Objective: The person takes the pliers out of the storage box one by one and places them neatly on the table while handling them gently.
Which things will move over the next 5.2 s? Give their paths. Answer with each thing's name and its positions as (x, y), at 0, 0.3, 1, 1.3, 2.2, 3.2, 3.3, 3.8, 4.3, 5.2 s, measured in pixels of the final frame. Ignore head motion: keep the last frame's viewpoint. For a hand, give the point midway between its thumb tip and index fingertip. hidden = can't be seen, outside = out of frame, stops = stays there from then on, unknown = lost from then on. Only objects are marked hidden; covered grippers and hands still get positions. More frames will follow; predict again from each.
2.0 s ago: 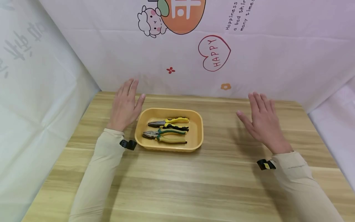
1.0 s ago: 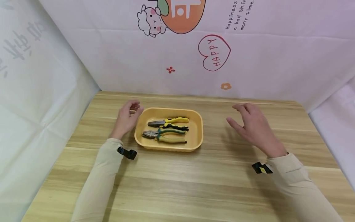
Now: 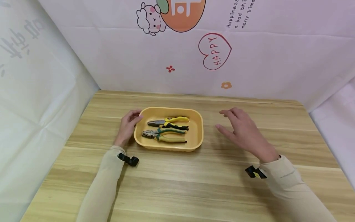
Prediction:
right hand: (223, 120) (220, 122) (205, 126) (197, 127) (177, 130) (171, 135) stops

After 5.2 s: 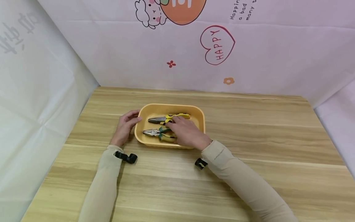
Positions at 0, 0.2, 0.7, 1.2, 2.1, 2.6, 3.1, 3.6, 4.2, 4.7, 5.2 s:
green and yellow combination pliers: (164, 133) (164, 133) (163, 133) (163, 134) (163, 131) (168, 122) (175, 116) (185, 112) (198, 109) (207, 108) (215, 108)
right hand: (173, 134) (173, 135) (172, 134) (172, 134) (172, 133) (176, 127) (183, 122) (194, 119) (206, 118) (215, 117) (221, 117)

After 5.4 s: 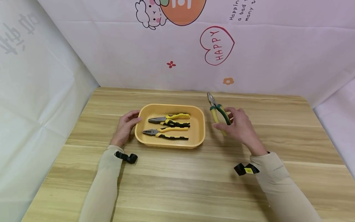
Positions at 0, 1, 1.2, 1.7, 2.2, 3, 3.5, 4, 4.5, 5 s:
green and yellow combination pliers: (217, 109) (223, 114) (223, 115) stops
right hand: (222, 118) (228, 121) (229, 122) (230, 123) (230, 123) (229, 123) (229, 123) (229, 123) (230, 120) (225, 118)

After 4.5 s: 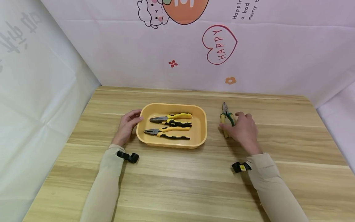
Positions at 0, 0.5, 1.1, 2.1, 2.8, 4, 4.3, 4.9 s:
right hand: (232, 120) (227, 118) (217, 118) (197, 119) (188, 121) (180, 119) stops

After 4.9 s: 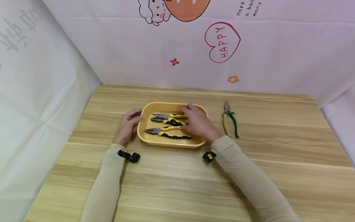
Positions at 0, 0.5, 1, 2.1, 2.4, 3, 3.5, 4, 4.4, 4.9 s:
yellow and black needle-nose pliers: (172, 118) (173, 117) (174, 118) (173, 119) (172, 117) (173, 112) (176, 108) (183, 108) (191, 109) (201, 109)
right hand: (182, 119) (182, 120) (181, 122) (181, 123) (180, 121) (179, 116) (184, 115) (192, 116) (199, 118) (208, 118)

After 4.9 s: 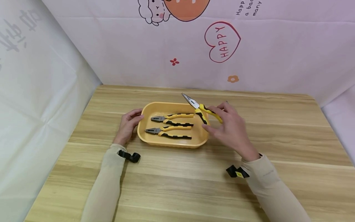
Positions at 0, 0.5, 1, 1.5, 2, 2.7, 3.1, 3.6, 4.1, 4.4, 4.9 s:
yellow and black needle-nose pliers: (201, 109) (213, 108) (227, 107) (238, 108) (247, 111) (250, 115) (250, 117) stops
right hand: (208, 118) (220, 117) (233, 117) (243, 118) (251, 119) (254, 122) (253, 124) (253, 126) stops

